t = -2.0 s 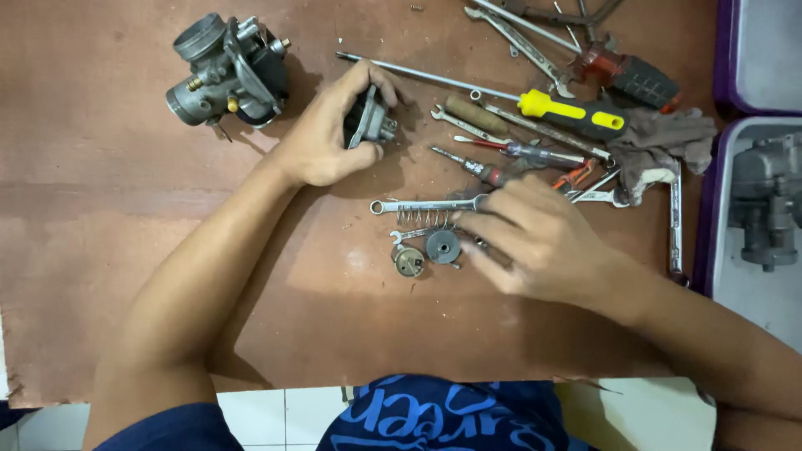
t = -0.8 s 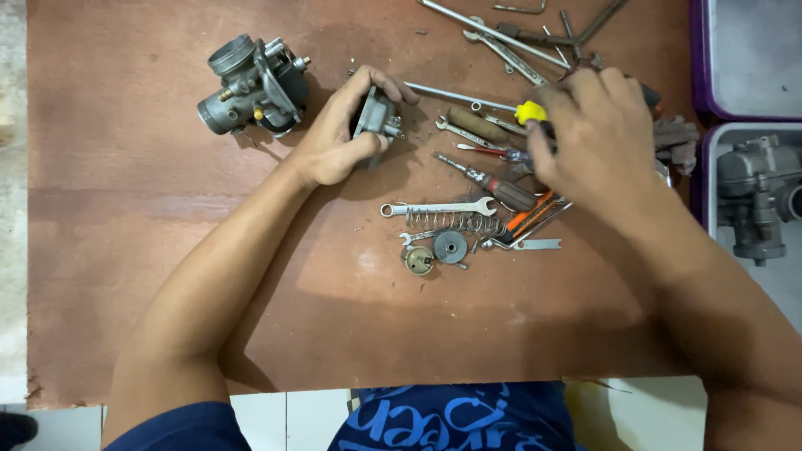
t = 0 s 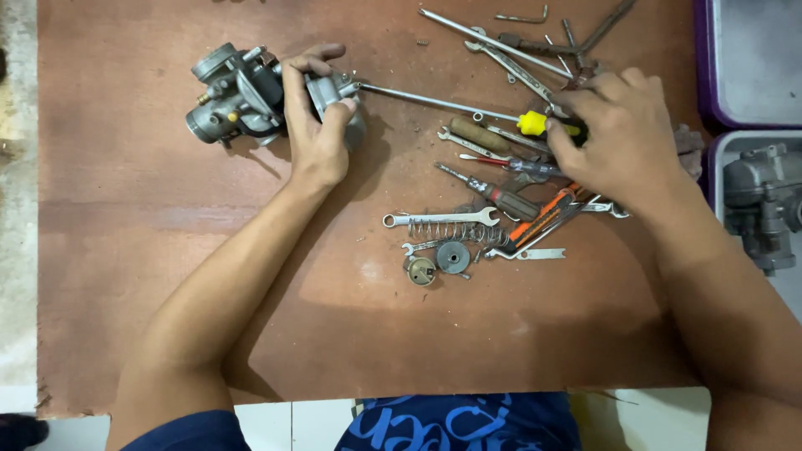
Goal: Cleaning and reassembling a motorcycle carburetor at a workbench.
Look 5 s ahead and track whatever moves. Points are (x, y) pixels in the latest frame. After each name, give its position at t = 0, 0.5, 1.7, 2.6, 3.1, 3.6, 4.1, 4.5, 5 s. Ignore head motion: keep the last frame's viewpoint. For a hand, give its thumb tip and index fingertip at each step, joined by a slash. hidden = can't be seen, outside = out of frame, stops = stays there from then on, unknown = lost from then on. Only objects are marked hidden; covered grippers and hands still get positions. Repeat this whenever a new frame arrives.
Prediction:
gray metal carburetor float bowl: (335, 101) (350, 98) (349, 100) (369, 133) (355, 128) (339, 103) (339, 103) (339, 103) (366, 127)
yellow and black screwdriver: (518, 120) (518, 117) (553, 109) (598, 147) (574, 158) (579, 133) (571, 142) (573, 143) (612, 140)
left hand: (345, 108)/(327, 73) (364, 110)/(348, 70) (365, 113)/(350, 63) (395, 148)/(388, 85) (396, 112)/(402, 95) (372, 114)/(435, 99) (424, 143)/(439, 113) (427, 142)/(435, 122) (355, 88)/(363, 46)
right hand: (557, 126)/(560, 94) (550, 141)/(562, 110) (602, 133)/(596, 111) (655, 151)/(629, 154) (619, 181)/(602, 157) (613, 155)/(609, 118) (611, 160)/(592, 131) (612, 159)/(594, 136) (663, 163)/(658, 134)

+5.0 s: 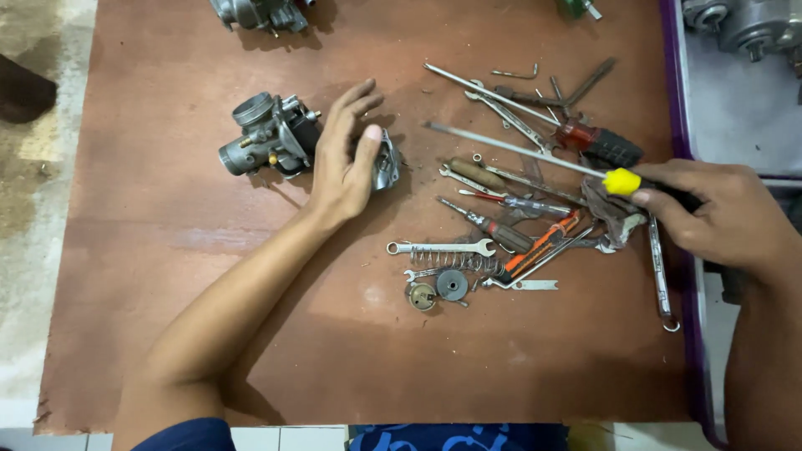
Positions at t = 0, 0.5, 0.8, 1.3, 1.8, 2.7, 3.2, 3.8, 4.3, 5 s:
gray metal carburetor float bowl: (383, 163) (393, 170) (393, 171) (392, 173) (393, 173) (393, 175) (391, 169) (394, 188) (392, 192) (390, 184)
yellow and black screwdriver: (599, 175) (580, 190) (580, 195) (583, 198) (585, 193) (596, 146) (516, 148) (500, 142) stops
large red and black screwdriver: (556, 125) (556, 125) (556, 125) (556, 125) (556, 125) (556, 125) (556, 125) (556, 124) (612, 144) (568, 245)
left hand: (376, 130)/(382, 98) (391, 151)/(407, 128) (393, 153)/(412, 135) (394, 156)/(412, 140) (395, 158)/(413, 141) (393, 158)/(409, 142) (399, 154)/(401, 130) (392, 165)/(421, 165) (389, 167)/(412, 178) (417, 219)/(422, 147)
right hand: (649, 197)/(641, 173) (633, 204)/(613, 181) (632, 207)/(616, 183) (632, 211)/(622, 187) (637, 204)/(624, 184) (644, 159)/(634, 127) (550, 168)/(549, 140) (587, 146)/(589, 120) (635, 206)/(632, 162) (613, 291)/(583, 234)

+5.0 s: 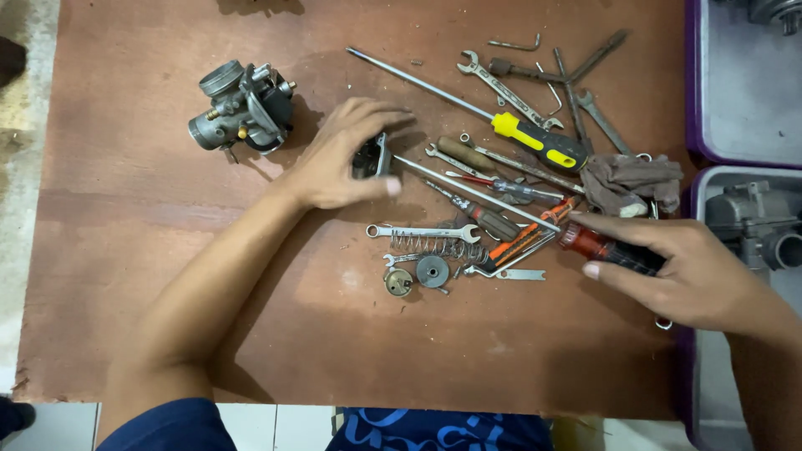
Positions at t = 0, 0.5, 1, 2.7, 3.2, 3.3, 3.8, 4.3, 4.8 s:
gray metal carburetor float bowl: (373, 157) (372, 176) (364, 159) (364, 159) (364, 159) (364, 159) (364, 159) (364, 159) (371, 167)
large red and black screwdriver: (555, 229) (557, 219) (559, 209) (583, 196) (576, 202) (577, 206) (578, 211) (565, 218) (564, 220)
carburetor body with brass fittings: (243, 109) (243, 109) (243, 109) hidden hidden outside stops
left hand: (399, 196)/(409, 117) (374, 204)/(393, 117) (325, 141)/(285, 86) unknown
right hand: (601, 279)/(576, 217) (596, 268)/(581, 212) (597, 258)/(590, 197) (613, 246)/(606, 186) (608, 254)/(602, 193) (608, 256)/(601, 193) (612, 263)/(603, 200) (602, 267)/(589, 206) (600, 268)/(585, 205)

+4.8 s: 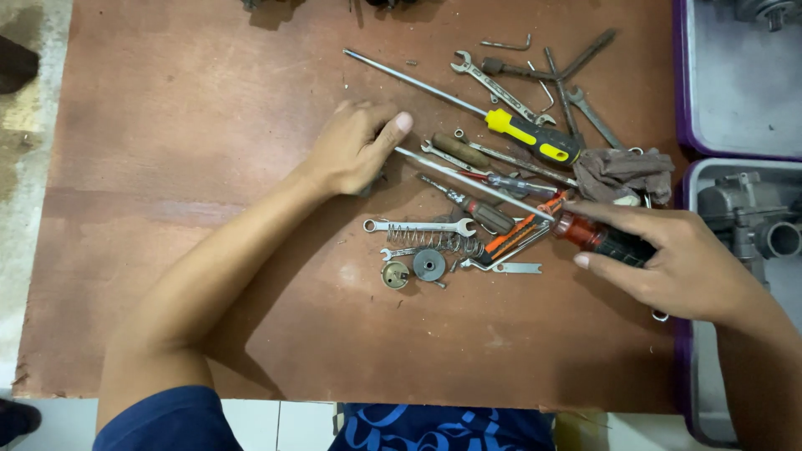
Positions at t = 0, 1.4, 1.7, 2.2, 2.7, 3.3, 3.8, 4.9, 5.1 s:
gray metal carburetor float bowl: (367, 173) (323, 146) (325, 150) (318, 146) (352, 150) (369, 156) (354, 142) (356, 149) (358, 152)
large red and black screwdriver: (554, 220) (475, 209) (515, 213) (509, 212) (508, 209) (515, 210) (509, 216) (529, 225) (528, 226)
left hand: (406, 121)/(386, 149) (375, 118)/(361, 127) (372, 119)/(351, 131) (330, 88)/(377, 77) (352, 195)/(354, 104) (368, 203)/(385, 97) (351, 203)/(370, 102) (354, 167)/(362, 135) (357, 168)/(363, 134)
right hand: (590, 267)/(574, 206) (506, 251)/(490, 196) (548, 255)/(531, 202) (546, 255)/(530, 203) (543, 248)/(529, 199) (548, 251)/(535, 198) (543, 259)/(527, 208) (565, 269)/(547, 216) (566, 269)/(544, 217)

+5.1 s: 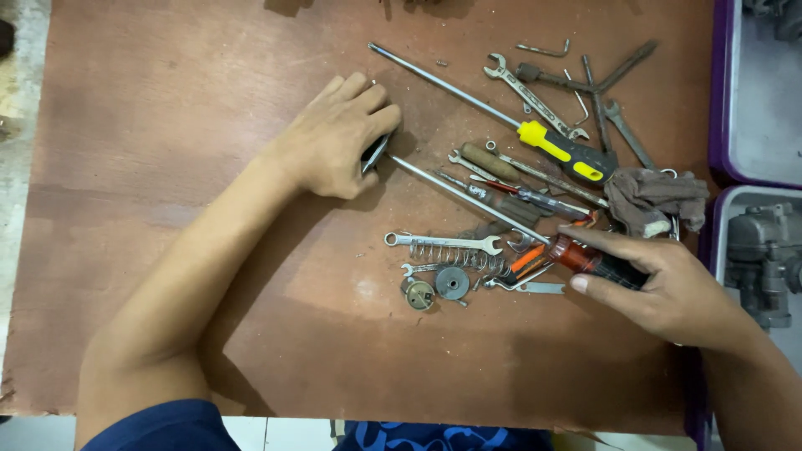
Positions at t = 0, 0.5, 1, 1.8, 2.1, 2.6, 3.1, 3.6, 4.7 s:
large red and black screwdriver: (548, 243) (534, 254) (537, 253) (535, 247) (539, 232) (545, 243) (554, 255) (566, 245) (576, 222)
right hand: (585, 292)/(565, 235) (578, 282)/(547, 261) (573, 282)/(544, 269) (567, 279)/(542, 240) (567, 247)/(550, 211) (598, 300)/(574, 231) (610, 307)/(578, 248) (623, 301)/(589, 237) (604, 239)/(625, 183)

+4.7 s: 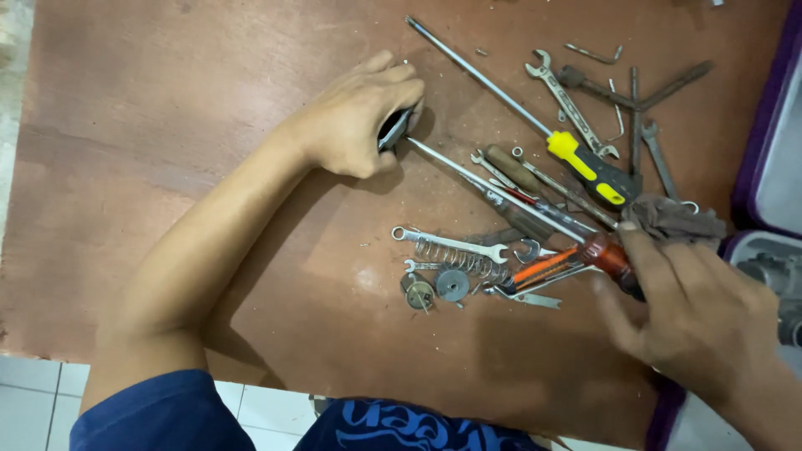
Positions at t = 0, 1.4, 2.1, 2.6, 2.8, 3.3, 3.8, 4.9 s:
gray metal carburetor float bowl: (393, 129) (387, 103) stops
large red and black screwdriver: (583, 242) (570, 180) stops
left hand: (383, 154)/(395, 123) (384, 138)/(401, 94) (391, 144)/(409, 97) (395, 142)/(410, 95) (393, 142)/(411, 94) (392, 143)/(411, 94) stops
right hand: (607, 262)/(643, 212) (579, 205)/(607, 175) (421, 118)/(423, 111) (421, 122)/(419, 113) (420, 123)/(422, 116) (419, 129)/(419, 110) (421, 129)/(417, 111) (419, 131)/(413, 114)

